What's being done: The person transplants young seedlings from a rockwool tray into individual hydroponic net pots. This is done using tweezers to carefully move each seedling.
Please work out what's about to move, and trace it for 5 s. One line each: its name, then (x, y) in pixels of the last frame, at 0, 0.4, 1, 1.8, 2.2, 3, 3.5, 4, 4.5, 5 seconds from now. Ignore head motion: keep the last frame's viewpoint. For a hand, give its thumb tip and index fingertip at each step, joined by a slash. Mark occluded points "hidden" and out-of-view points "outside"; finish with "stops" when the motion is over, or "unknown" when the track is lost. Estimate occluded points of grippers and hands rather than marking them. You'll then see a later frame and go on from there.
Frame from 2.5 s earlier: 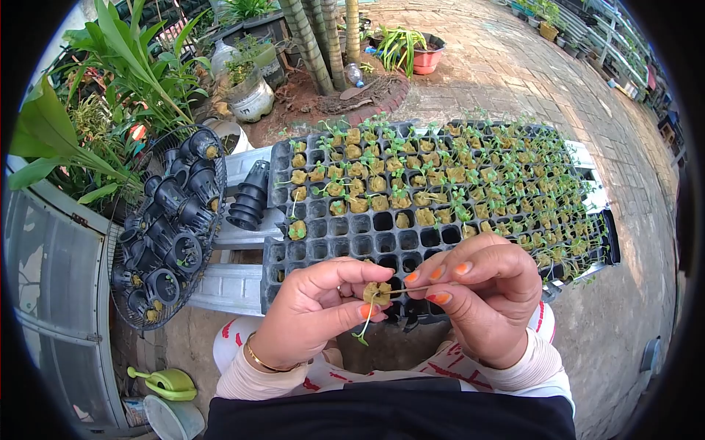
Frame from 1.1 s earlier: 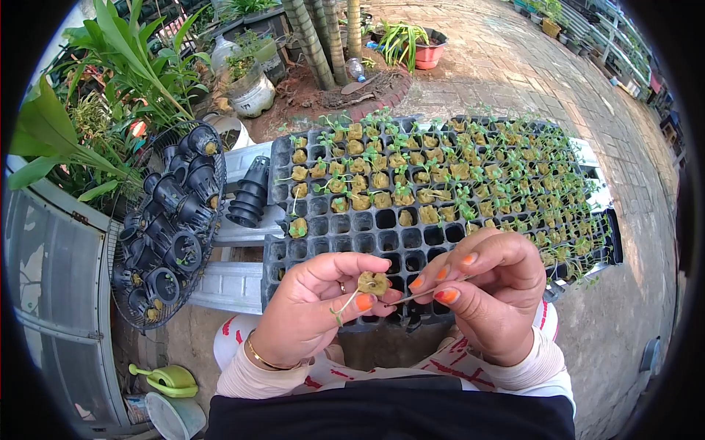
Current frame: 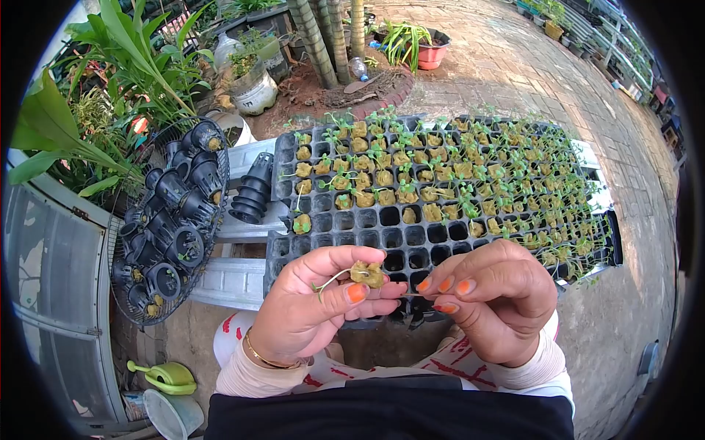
long-stemmed seedling in rockwool cube: (367, 274) (368, 280) (379, 295) (384, 291) (377, 289) (389, 291) (391, 293) (394, 303) (420, 278) (447, 283)
thin wooden stick: (441, 288) (466, 270) hidden hidden hidden hidden hidden hidden hidden hidden
left hand: (355, 288)/(375, 253) (359, 292)/(377, 256) (372, 313)/(384, 272) (373, 304)/(383, 271) (360, 293)/(383, 266) (377, 312)/(377, 276) (380, 312)/(380, 281) (374, 321)/(379, 289) (248, 189)/(236, 153) (264, 184)/(259, 156)
right hand: (440, 298)/(452, 291) (455, 277)/(459, 262) (414, 302)/(415, 293) (422, 307)/(429, 293) (431, 306)/(425, 285) (404, 310)/(403, 285) (405, 307)/(407, 289) (396, 321)/(402, 305) (424, 295)/(434, 274) (450, 301)/(458, 285)

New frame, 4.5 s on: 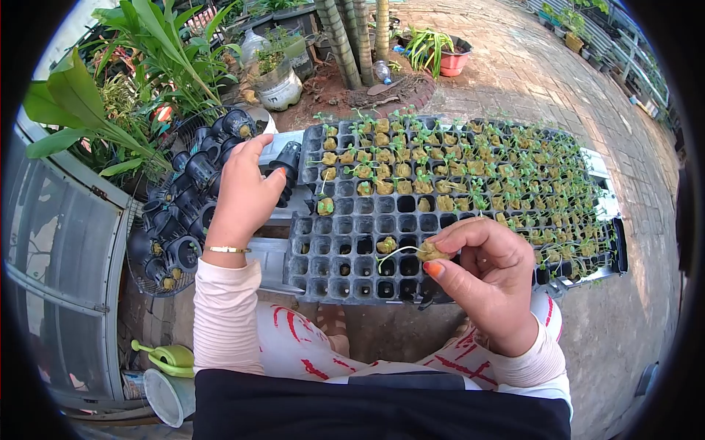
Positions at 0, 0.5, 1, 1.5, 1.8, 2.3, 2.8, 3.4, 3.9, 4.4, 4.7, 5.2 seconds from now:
long-stemmed seedling in rockwool cube: (431, 252) (455, 256) (462, 257) (462, 255) (462, 254) (462, 253) (459, 250) (459, 249) (498, 270) (449, 356) (435, 353) (428, 348)
black plastic net pot: (291, 153) (293, 154) (293, 153) (290, 147) (292, 141) (291, 141) (280, 125) (280, 117) (338, 191) (386, 355) (384, 356) (384, 351)
left hand: (277, 171)/(268, 139) (290, 170)/(287, 144) (289, 175)/(291, 139) (290, 171)/(288, 140) (286, 155)/(281, 131) (286, 151)/(284, 136) (286, 134)/(279, 122) (288, 125)/(279, 111) (344, 211)/(316, 131) (383, 374)/(393, 339) (378, 374)/(387, 339) (382, 368)/(392, 334)
right hand: (434, 267)/(444, 249) (457, 273)/(465, 259) (465, 274)/(471, 261) (466, 273)/(472, 261) (466, 271)/(473, 257) (465, 269)/(473, 258) (463, 266)/(469, 255) (462, 264)/(470, 254) (498, 285)/(512, 276) (455, 369)/(457, 359) (446, 370)/(442, 358) (440, 364)/(432, 354)

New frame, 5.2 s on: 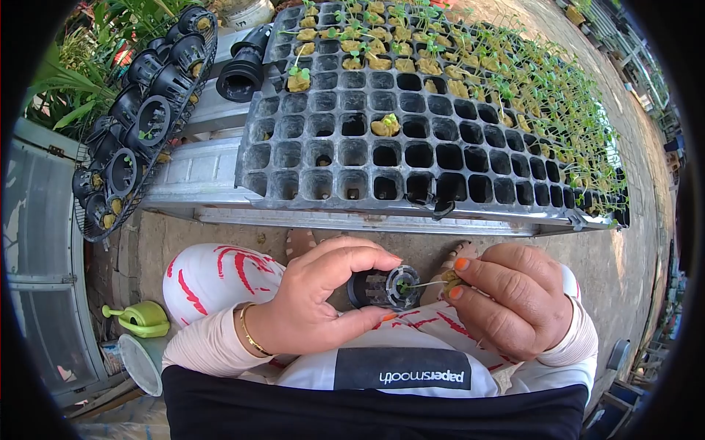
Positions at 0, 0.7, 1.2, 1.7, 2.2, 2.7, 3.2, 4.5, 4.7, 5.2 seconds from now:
long-stemmed seedling in rockwool cube: (453, 282) (425, 280) (428, 280) (444, 280) (449, 280) (450, 284) (452, 278) (458, 285) (453, 283) (451, 277)
thin wooden stick: hidden hidden hidden hidden (483, 304) (480, 309) (495, 300) (498, 292) (492, 296) (502, 290)
black plastic net pot: (383, 287) (395, 291) (402, 289) (418, 288) (417, 285) (417, 288) (419, 284) hidden hidden (424, 278)
left hand: (380, 313)/(397, 261) (392, 305)/(414, 267) (398, 304)/(420, 265) (410, 298)/(430, 264) (416, 302)/(433, 259) (420, 309)/(438, 265) (417, 302)/(437, 260) unknown
right hand: (466, 306)/(464, 290) (451, 309)/(433, 287) (443, 304)/(434, 288) (454, 290)/(433, 259) (462, 287)/(437, 247) (465, 289)/(436, 237) (473, 291)/(449, 221) (470, 291)/(442, 226) (467, 290)/(436, 230) (469, 300)/(457, 218)

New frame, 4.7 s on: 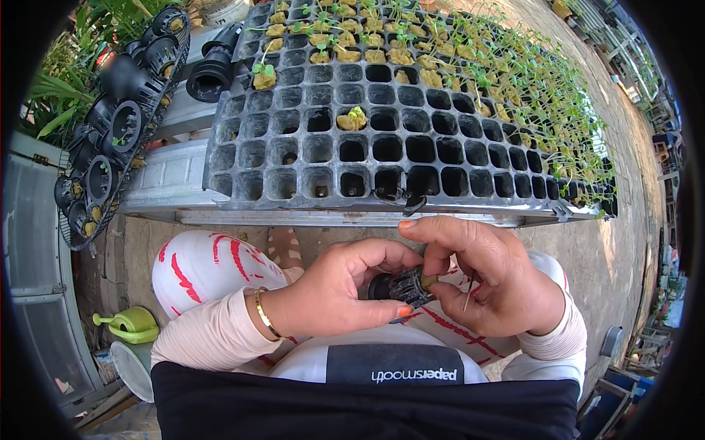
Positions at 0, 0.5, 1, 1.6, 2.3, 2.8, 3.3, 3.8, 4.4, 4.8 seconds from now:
long-stemmed seedling in rockwool cube: (427, 282) (427, 274) (425, 275) (424, 266) (420, 260) (420, 267) (421, 265) (425, 271) (503, 273) (391, 274)
thin wooden stick: (469, 294) (479, 288) (462, 295) (480, 285) (486, 279) (517, 263) (554, 240) hidden hidden hidden
black plastic net pot: hidden (398, 275) (395, 274) (394, 269) (388, 267) (389, 275) (393, 277) (401, 293) (446, 289) (407, 280)
right hand: (444, 287)/(406, 227) (446, 298)/(427, 213) (439, 287)/(416, 215) (445, 290)/(433, 208) (442, 284)/(433, 241) (446, 275)/(447, 267) (534, 250)/(485, 241) (448, 308)/(440, 262) (471, 321)/(464, 253) (454, 302)/(450, 236)

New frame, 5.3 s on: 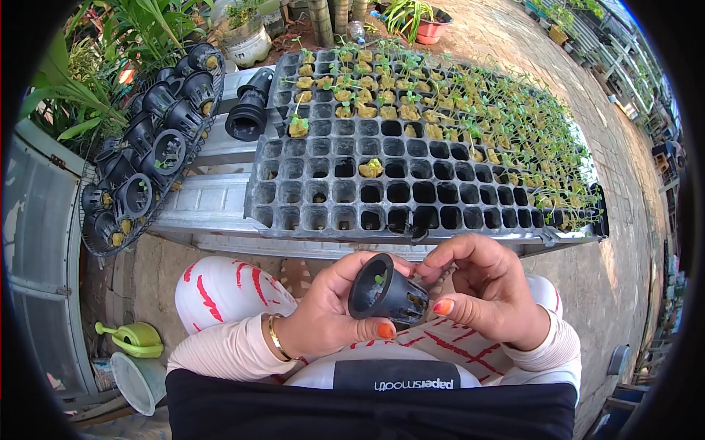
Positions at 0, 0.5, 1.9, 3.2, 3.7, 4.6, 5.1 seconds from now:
long-stemmed seedling in rockwool cube: (381, 282) (399, 291) (404, 286) (404, 295) (379, 310) (103, 161) hidden
black plastic net pot: (388, 293) (401, 301) (426, 274) (428, 280) (396, 281) (89, 153) (113, 152)
left hand: (397, 340)/(408, 272) (402, 322)/(400, 275) (394, 304)/(397, 278) (390, 311)/(406, 259) (324, 257)/(398, 285) (20, 203)/(57, 159) (44, 163)/(87, 150)
right hand: (436, 310)/(429, 266) (414, 341)/(409, 266) (439, 317)/(437, 239) (445, 317)/(435, 242) (419, 304)/(403, 232) (79, 147)/(94, 141) (98, 157)/(108, 140)

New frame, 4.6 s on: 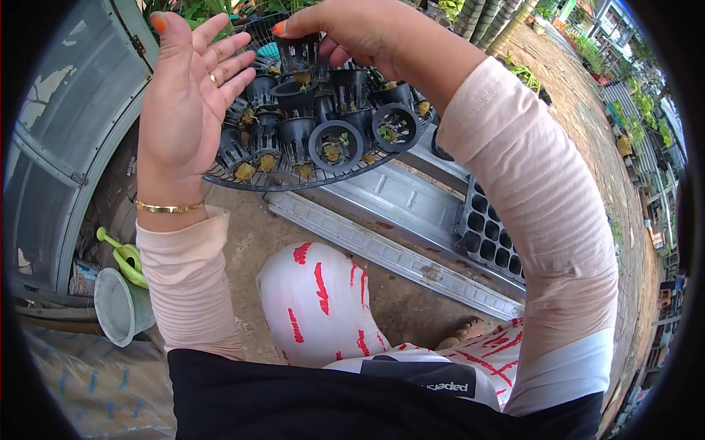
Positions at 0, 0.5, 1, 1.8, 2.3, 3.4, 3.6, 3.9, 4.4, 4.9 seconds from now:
thin wooden stick: hidden hidden hidden (636, 280) (635, 308) (613, 307) (608, 302) (603, 298) (595, 295) (600, 298)
black plastic net pot: (298, 52) (271, 69) (358, 60) hidden hidden hidden hidden hidden hidden hidden
left hand: (146, 23)/(223, 23) (200, 13)/(241, 45) outside/(255, 17) (605, 287)/(603, 243) (560, 314)/(577, 293) (569, 318)/(580, 312) (571, 312)/(580, 307) (574, 306)/(583, 302) stops
right hand: (285, 35)/(295, 43) (247, 61)/(263, 52) (397, 54)/(403, 53) (642, 278)/(641, 268) (638, 302)/(640, 290) (613, 299)/(616, 297) (608, 296)/(609, 294) (604, 293)/(604, 291) stops

